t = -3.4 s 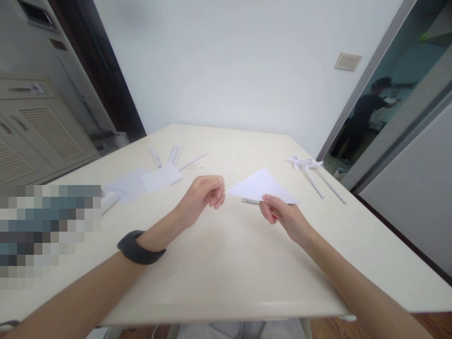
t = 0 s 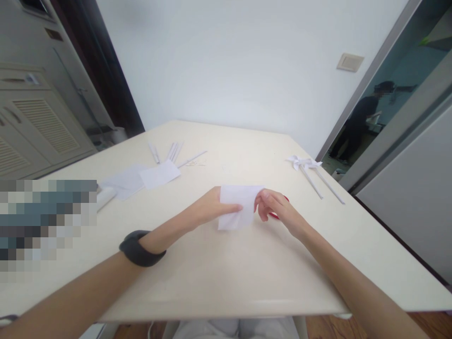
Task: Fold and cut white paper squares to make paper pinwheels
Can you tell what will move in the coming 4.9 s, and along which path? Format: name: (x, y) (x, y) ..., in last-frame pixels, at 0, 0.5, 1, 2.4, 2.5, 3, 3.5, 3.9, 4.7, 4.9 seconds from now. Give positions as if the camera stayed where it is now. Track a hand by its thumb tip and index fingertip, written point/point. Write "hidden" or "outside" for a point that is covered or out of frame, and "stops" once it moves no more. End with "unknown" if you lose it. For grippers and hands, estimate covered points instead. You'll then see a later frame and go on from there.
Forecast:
white folded paper square: (238, 204) (245, 207) (249, 210) (241, 199) (241, 198) (242, 197) (252, 202) (255, 203) (260, 196) (259, 196)
left hand: (245, 208)/(247, 201) (248, 208)/(248, 197) (249, 209)/(247, 209) (249, 204)/(255, 206) (249, 200)/(255, 205) (247, 203)/(248, 203) (246, 212)/(246, 208) (249, 215)/(248, 214) stops
right hand: (260, 191)/(255, 209) (254, 203)/(250, 197) (253, 203)/(252, 200) (240, 221)/(240, 185) (240, 221)/(240, 185) (250, 206)/(248, 183) (251, 212)/(248, 210) (251, 210)/(251, 210) (253, 201)/(257, 205) (253, 203)/(256, 205)

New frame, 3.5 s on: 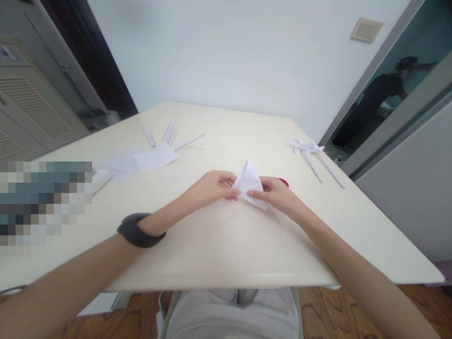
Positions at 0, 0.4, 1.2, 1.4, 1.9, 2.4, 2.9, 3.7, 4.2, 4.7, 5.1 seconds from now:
white folded paper square: (250, 185) (253, 185) (258, 179) (257, 178) (255, 179) (254, 180) (250, 185) (249, 185) (249, 185) (250, 187) (252, 190)
left hand: (244, 194)/(244, 190) (247, 197)/(246, 196) (246, 195)/(250, 197) (247, 196)/(249, 197) (247, 198)/(249, 199) (248, 193)/(246, 200) (240, 192)/(237, 197) (239, 191)/(235, 197) (238, 192)/(234, 198) (241, 193)/(236, 199) (242, 195)/(236, 202)
right hand: (249, 194)/(246, 193) (249, 192)/(249, 193) (251, 184)/(256, 188) (251, 186)/(255, 188) (249, 188)/(252, 187) (248, 187)/(252, 187) (253, 186)/(254, 193) (256, 182)/(263, 188) (254, 179)/(262, 188) (255, 179)/(263, 186) (256, 177)/(264, 183)

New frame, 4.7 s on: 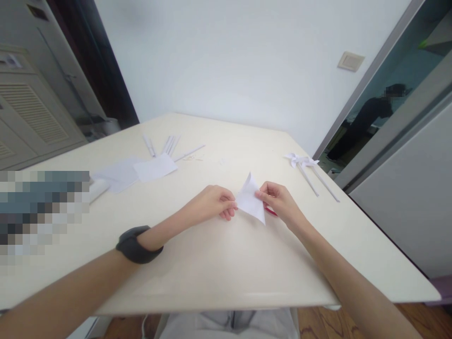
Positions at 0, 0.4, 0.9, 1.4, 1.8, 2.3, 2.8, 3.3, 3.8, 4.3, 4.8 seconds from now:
white folded paper square: (250, 200) (252, 203) (254, 211) (252, 218) (252, 216) (248, 194) (245, 188) (242, 182) (240, 177) (244, 202) (233, 203)
left hand: (241, 206)/(236, 212) (241, 208)/(236, 215) (244, 215)/(236, 222) (241, 221)/(233, 228) (241, 218)/(233, 224) (238, 203)/(233, 208) (236, 197)/(232, 203) (234, 194)/(230, 200) (233, 189)/(229, 195) (230, 175)/(234, 181) (234, 190)/(237, 188)
right hand: (254, 192)/(262, 199) (256, 190)/(264, 197) (256, 190)/(265, 197) (256, 190)/(261, 197) (259, 184)/(259, 194) (252, 194)/(258, 205) (252, 195)/(256, 208) (254, 194)/(260, 207) (257, 191)/(257, 200) (263, 185)/(253, 181) (255, 193)/(253, 196)

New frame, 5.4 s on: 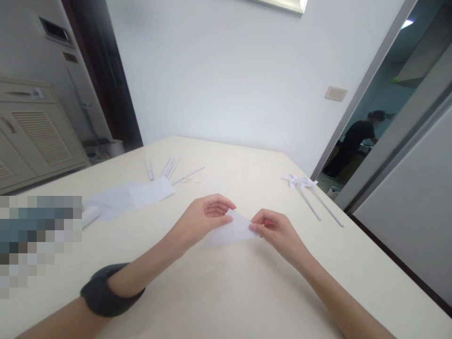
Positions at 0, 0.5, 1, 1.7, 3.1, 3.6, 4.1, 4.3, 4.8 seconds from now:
white folded paper square: (232, 231) (235, 226) (235, 227) (238, 233) (242, 227) (242, 228) (245, 222) (244, 222) (242, 219)
left hand: (236, 216)/(234, 210) (238, 225)/(238, 226) (238, 237)/(241, 238) (233, 248)/(238, 247) (225, 234)/(232, 234) (226, 225)/(234, 225) (224, 217)/(232, 217) (225, 218)/(235, 218) (225, 216)/(238, 225)
right hand: (250, 225)/(253, 230) (250, 225)/(255, 230) (247, 233)/(253, 241) (245, 254)/(242, 253) (255, 238)/(243, 240) (257, 237)/(245, 238) (259, 234)/(246, 232) stops

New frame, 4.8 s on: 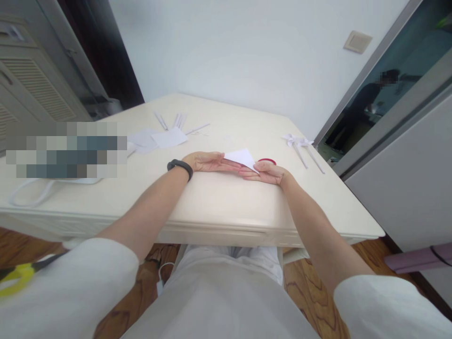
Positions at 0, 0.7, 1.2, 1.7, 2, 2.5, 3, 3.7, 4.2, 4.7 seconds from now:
white folded paper square: (242, 157) (241, 155) (239, 159) (241, 148) (244, 151) (243, 140) (246, 143) (246, 139) stops
left hand: (228, 154)/(238, 163) (229, 157)/(238, 161) (235, 162)/(239, 165) (239, 157)/(240, 155) (242, 159)/(243, 156) (243, 149)/(242, 146) (246, 153)/(246, 150) (246, 150)/(247, 147) stops
right hand: (252, 165)/(243, 165) (248, 162)/(241, 164) (245, 165)/(237, 165) (245, 157)/(245, 162) (244, 159)/(245, 161) (250, 149)/(249, 153) (244, 152)/(242, 156) (251, 148)/(254, 152) (266, 142)/(269, 144) (252, 147)/(252, 152)

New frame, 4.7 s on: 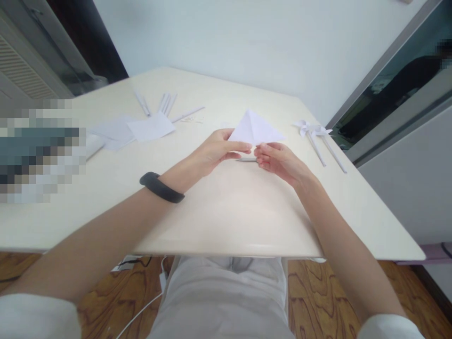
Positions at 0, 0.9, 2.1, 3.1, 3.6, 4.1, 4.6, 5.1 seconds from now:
white folded paper square: (253, 131) (258, 133) (250, 138) (270, 129) (258, 135) (262, 132) (247, 154) (246, 167)
left hand: (253, 147)/(254, 142) (255, 147)/(254, 139) (251, 151)/(252, 142) (253, 149)/(252, 146) (254, 154)/(256, 147) (254, 152)/(251, 150) (250, 142)/(250, 140) (252, 154)/(254, 153)
right hand: (262, 145)/(260, 149) (263, 139)/(265, 150) (264, 145)/(259, 147) (273, 136)/(267, 139) (260, 144)/(257, 151) (267, 140)/(263, 145) (256, 156)/(258, 160) (254, 158)/(257, 161)

